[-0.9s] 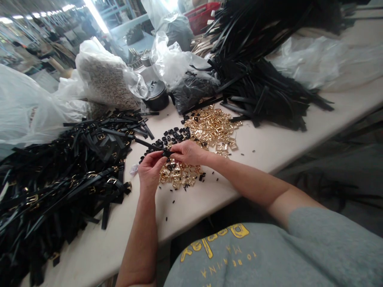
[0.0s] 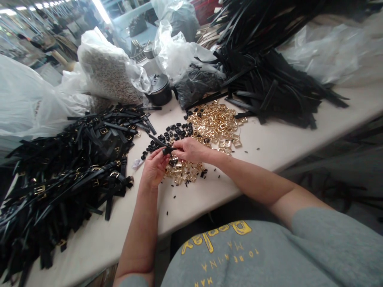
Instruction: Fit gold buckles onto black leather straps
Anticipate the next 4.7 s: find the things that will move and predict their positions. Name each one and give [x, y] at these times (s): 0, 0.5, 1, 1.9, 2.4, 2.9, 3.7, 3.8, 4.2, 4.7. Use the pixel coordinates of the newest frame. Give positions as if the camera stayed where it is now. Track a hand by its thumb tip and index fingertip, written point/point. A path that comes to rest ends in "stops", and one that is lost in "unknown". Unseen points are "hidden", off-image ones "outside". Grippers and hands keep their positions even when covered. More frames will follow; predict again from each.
black leather strap: [163, 146] [163, 146] [157, 141] [169, 149] [170, 151] stops
right hand: [173, 153]/[176, 158] [170, 151]/[176, 158] [171, 148]/[176, 154] [170, 153]/[166, 145] [167, 153]/[165, 149] [168, 154]/[164, 151] [169, 151]/[169, 150] stops

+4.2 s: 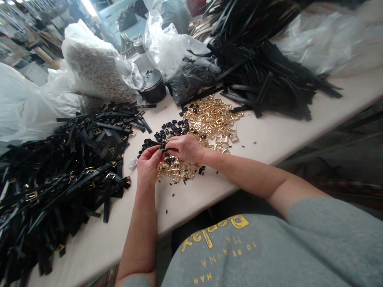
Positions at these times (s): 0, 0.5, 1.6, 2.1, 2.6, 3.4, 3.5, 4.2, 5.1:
black leather strap: [168, 149] [169, 148] [163, 146] [151, 145] [143, 158] [143, 158] [143, 157] [154, 155] [150, 148]
left hand: [163, 150]/[159, 147] [165, 151]/[161, 148] [166, 151]/[157, 143] [162, 149]/[157, 154] [161, 149]/[157, 148] [163, 149]/[161, 148] [162, 149]/[161, 147] [160, 147]/[161, 149] [161, 145]/[166, 143]
right hand: [167, 150]/[167, 151] [167, 149]/[168, 150] [170, 149]/[160, 138] [167, 147]/[159, 136] [163, 148]/[162, 145] [163, 152]/[168, 155] [163, 152]/[168, 154] [170, 151]/[170, 153] [168, 147]/[167, 150]

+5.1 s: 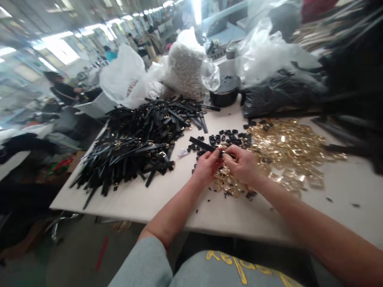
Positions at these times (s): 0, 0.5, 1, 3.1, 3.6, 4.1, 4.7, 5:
black leather strap: hidden hidden hidden hidden hidden outside [237, 143] [223, 160]
right hand: [224, 155]/[222, 156] [225, 154]/[226, 157] [224, 155]/[225, 157] [228, 147]/[228, 148] [373, 118]/outside outside [236, 148]/[239, 145] [229, 163]/[228, 161]

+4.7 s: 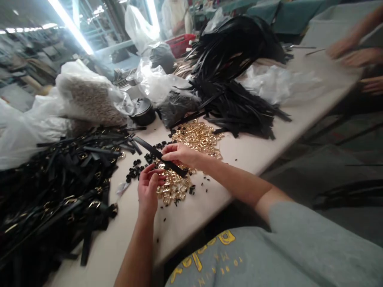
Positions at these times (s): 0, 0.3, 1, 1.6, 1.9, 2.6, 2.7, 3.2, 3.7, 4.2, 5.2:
black leather strap: [160, 156] [158, 175] [160, 172] [164, 171] [164, 170] [161, 171] [160, 172] [163, 162] [167, 154] [166, 158] [163, 164]
small black keeper loop: hidden hidden hidden hidden hidden hidden hidden hidden hidden [139, 196] [155, 165]
left hand: [157, 172]/[154, 166] [137, 170]/[140, 167] [150, 171]/[147, 170] [157, 175]/[155, 170] [157, 174]/[157, 173] [151, 173]/[153, 176] [154, 172]/[156, 176] [129, 188]/[138, 189] [136, 232]/[134, 234] [142, 198]/[145, 195] [154, 161]/[157, 165]
right hand: [161, 160]/[164, 157] [163, 175]/[162, 173] [157, 176]/[156, 172] [160, 171]/[162, 172] [162, 170]/[162, 173] [159, 174]/[159, 171] [157, 176]/[157, 172] [163, 163]/[170, 165] [167, 155]/[171, 156] [166, 157]/[171, 158] [163, 162]/[167, 164]

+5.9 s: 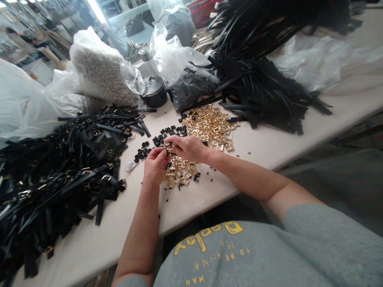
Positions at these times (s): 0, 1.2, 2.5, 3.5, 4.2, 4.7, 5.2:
black leather strap: [171, 146] [172, 152] [182, 140] [207, 189] [198, 197] [202, 194] [203, 195]
gold buckle: hidden hidden [171, 148] [198, 194] [194, 193] [199, 191] [199, 192]
left hand: [168, 150]/[164, 151] [168, 151]/[164, 151] [165, 150]/[163, 153] [198, 202]/[191, 193] [192, 195]/[192, 187] [197, 193]/[196, 183] [200, 193]/[193, 182]
right hand: [169, 149]/[166, 144] [176, 150]/[174, 153] [175, 141]/[181, 143] [201, 199]/[200, 195] [199, 199]/[197, 198] [201, 198]/[201, 200] [206, 201]/[204, 205]

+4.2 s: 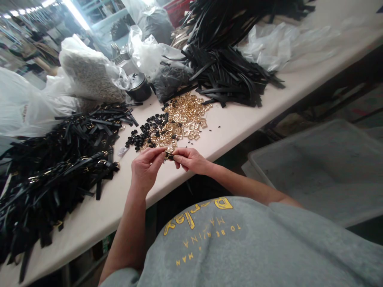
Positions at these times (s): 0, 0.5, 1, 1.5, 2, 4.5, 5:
left hand: [165, 154]/[165, 149] [169, 152]/[171, 149] [172, 153]/[169, 149] [175, 155]/[170, 157] [173, 156]/[170, 157] unknown
right hand: [172, 158]/[173, 161] [173, 157]/[176, 161] [179, 161]/[178, 165] [175, 161]/[180, 166] [176, 159]/[181, 166] unknown

